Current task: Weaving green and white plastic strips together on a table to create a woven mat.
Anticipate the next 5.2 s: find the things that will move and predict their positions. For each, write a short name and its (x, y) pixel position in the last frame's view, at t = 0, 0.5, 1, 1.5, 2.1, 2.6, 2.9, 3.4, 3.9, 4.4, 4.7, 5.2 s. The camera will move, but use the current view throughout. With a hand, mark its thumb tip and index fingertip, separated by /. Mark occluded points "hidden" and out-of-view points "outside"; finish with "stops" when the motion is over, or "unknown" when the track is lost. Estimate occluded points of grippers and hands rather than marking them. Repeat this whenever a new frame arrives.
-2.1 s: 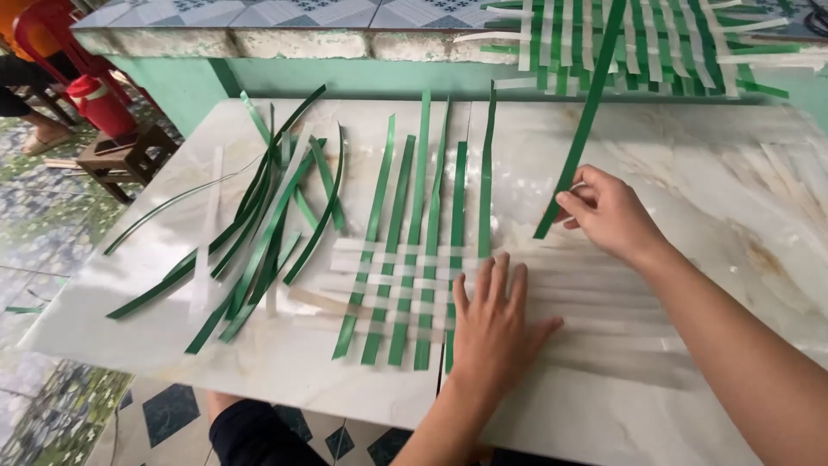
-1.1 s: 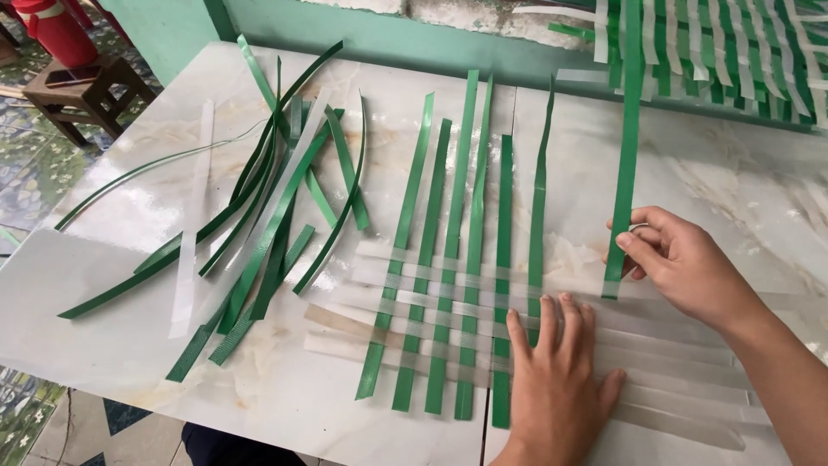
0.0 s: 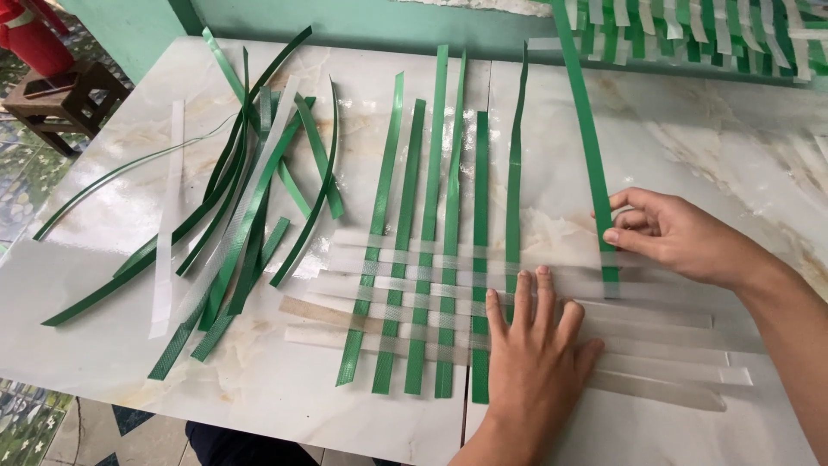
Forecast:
green plastic strip: (586, 132) (581, 144) (597, 133) (585, 142) (588, 145) (604, 149) (561, 188) (606, 147) (596, 179) (600, 182) (608, 189) (582, 213)
left hand: (598, 344)/(566, 318) (601, 346)/(567, 320) (599, 347)/(569, 317) (607, 343)/(573, 316) (590, 342)/(571, 316) (597, 337)/(574, 319) (581, 329)/(575, 320) (584, 328)/(576, 322) (579, 328)/(573, 326) (583, 327)/(575, 325) (580, 326)/(572, 327) (630, 371)/(571, 327)
right hand: (607, 236)/(605, 223) (602, 246)/(599, 235) (617, 221)/(606, 203) (619, 233)/(602, 218) (610, 236)/(601, 208) (613, 240)/(624, 237) (619, 249)/(617, 252) (615, 234)/(618, 231) (609, 231)/(597, 228) (611, 241)/(619, 240) (619, 250)/(639, 247) (614, 237)/(649, 251)

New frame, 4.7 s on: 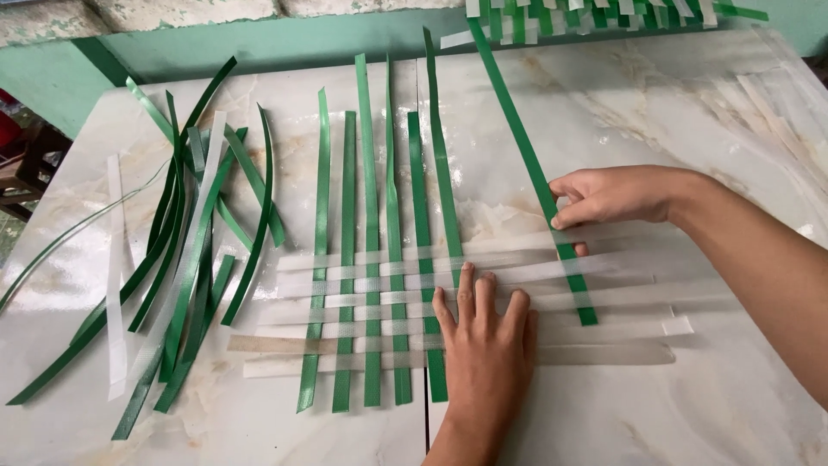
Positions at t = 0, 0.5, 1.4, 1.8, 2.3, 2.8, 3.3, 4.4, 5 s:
green plastic strip: (533, 168) (512, 196) (544, 208) (542, 221) (546, 210) (537, 175) (543, 167) (549, 175) (555, 186)
left hand: (524, 308)/(517, 310) (578, 343)/(517, 311) (570, 334)/(520, 307) (567, 334)/(519, 308) (571, 336)/(518, 305) (526, 312)/(518, 309) (526, 313)/(517, 308) stops
right hand: (554, 226)/(572, 220) (547, 214)/(579, 222) (562, 227)/(562, 224) (537, 223)/(569, 230) (541, 209)/(561, 220) (542, 176)/(545, 183) (543, 161)/(547, 171) (541, 163)/(545, 168) (550, 177)/(559, 184)

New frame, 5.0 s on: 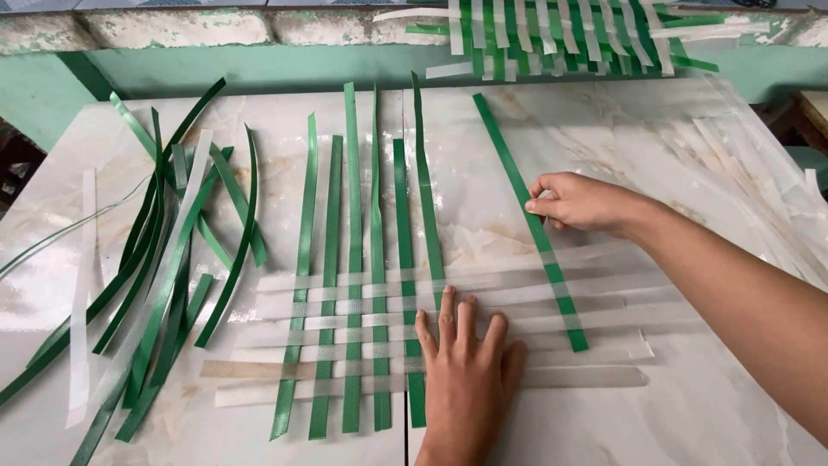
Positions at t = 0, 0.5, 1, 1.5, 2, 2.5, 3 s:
green plastic strip: (532, 214) (533, 219) (535, 237) (541, 257) (536, 253) (489, 252) (462, 249)
left hand: (511, 338)/(497, 329) (553, 366)/(497, 331) (546, 365)/(499, 333) (547, 367)/(499, 334) (547, 366)/(498, 329) (543, 350)/(486, 301) (497, 332)/(461, 282)
right hand: (527, 205)/(535, 212) (529, 211)/(533, 218) (533, 235)/(539, 236) (536, 248)/(563, 255) (567, 404)/(534, 248) (512, 400)/(485, 253) (475, 376)/(450, 255)

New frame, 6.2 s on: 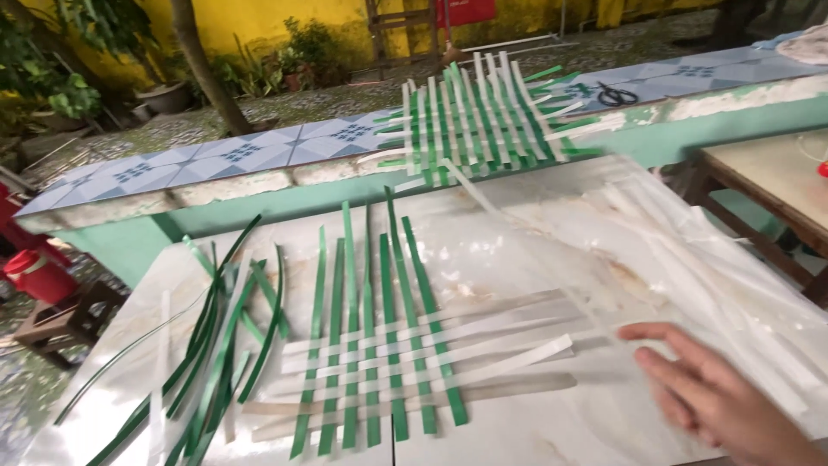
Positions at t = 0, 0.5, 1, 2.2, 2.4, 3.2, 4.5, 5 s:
translucent white plastic strip: (569, 285) (569, 388) outside (426, 291) (409, 284) (511, 261) (489, 275) (485, 277)
right hand: (643, 358)/(613, 342) (622, 413)/(619, 435) outside (442, 285)/(433, 265) (446, 274)/(447, 282) (487, 270)/(513, 274) (435, 284)/(444, 294) (421, 293)/(428, 297)

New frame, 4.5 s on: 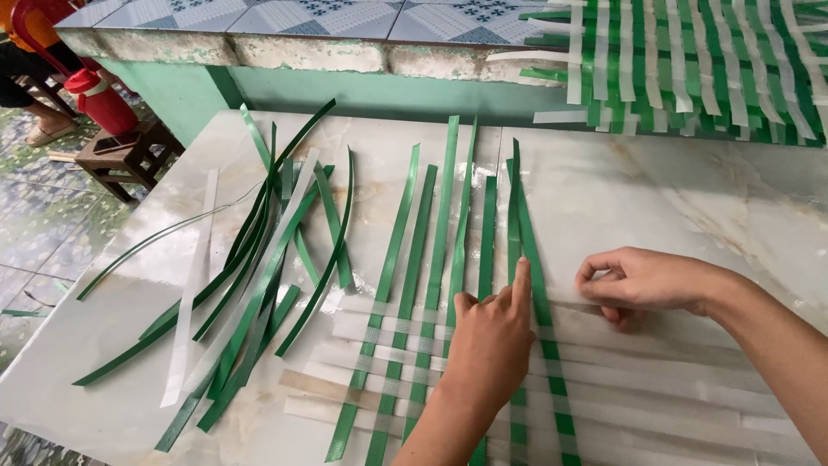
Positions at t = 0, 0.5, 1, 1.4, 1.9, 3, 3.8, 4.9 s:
translucent white plastic strip: (679, 315) (676, 317) (675, 318) (671, 317) (668, 323) (673, 326) (748, 329) (724, 309)
left hand: (518, 332)/(525, 262) (577, 393)/(536, 318) (580, 430)/(536, 316) (562, 395)/(536, 325) (555, 387)/(542, 328) (550, 389)/(541, 321) (553, 387)/(526, 332) (548, 386)/(546, 327)
right hand: (576, 290)/(584, 308) (550, 296)/(559, 305) (554, 296)/(571, 304) (552, 301)/(570, 305) (558, 303)/(570, 308) (566, 305)/(572, 310) (564, 285)/(565, 299) (581, 297)/(563, 292)

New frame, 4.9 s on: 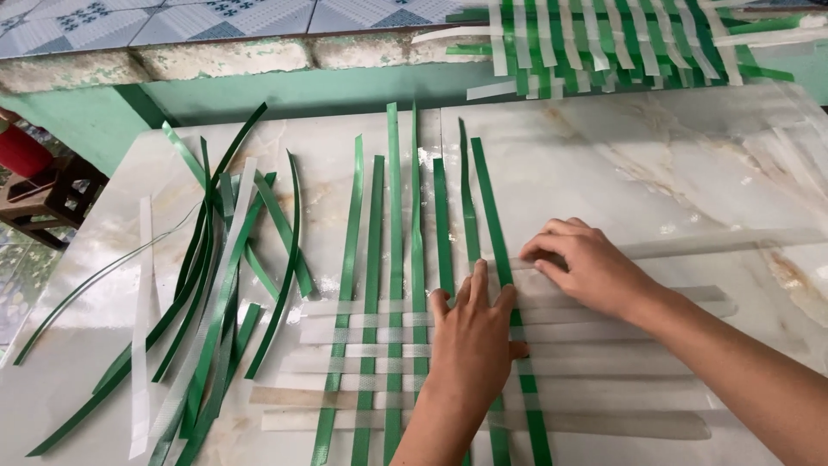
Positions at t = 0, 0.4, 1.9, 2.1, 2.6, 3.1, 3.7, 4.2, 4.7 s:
translucent white plastic strip: (660, 249) (657, 259) (592, 258) (590, 259) (591, 262) (592, 262) (578, 264) stops
left hand: (519, 351)/(509, 296) (520, 347)/(508, 295) (416, 277)/(426, 237) (422, 286)/(428, 229) (428, 271)/(441, 234) (419, 270)/(433, 230) (391, 259)/(373, 235) (412, 264)/(382, 244) (409, 271)/(383, 243)
right hand: (536, 262)/(519, 260) (515, 260)/(511, 265) (474, 285)/(465, 269) (473, 282)/(474, 274) (472, 281)/(470, 276) (474, 283)/(472, 273) (466, 289)/(463, 275) (464, 290)/(470, 276) (467, 290)/(473, 267)

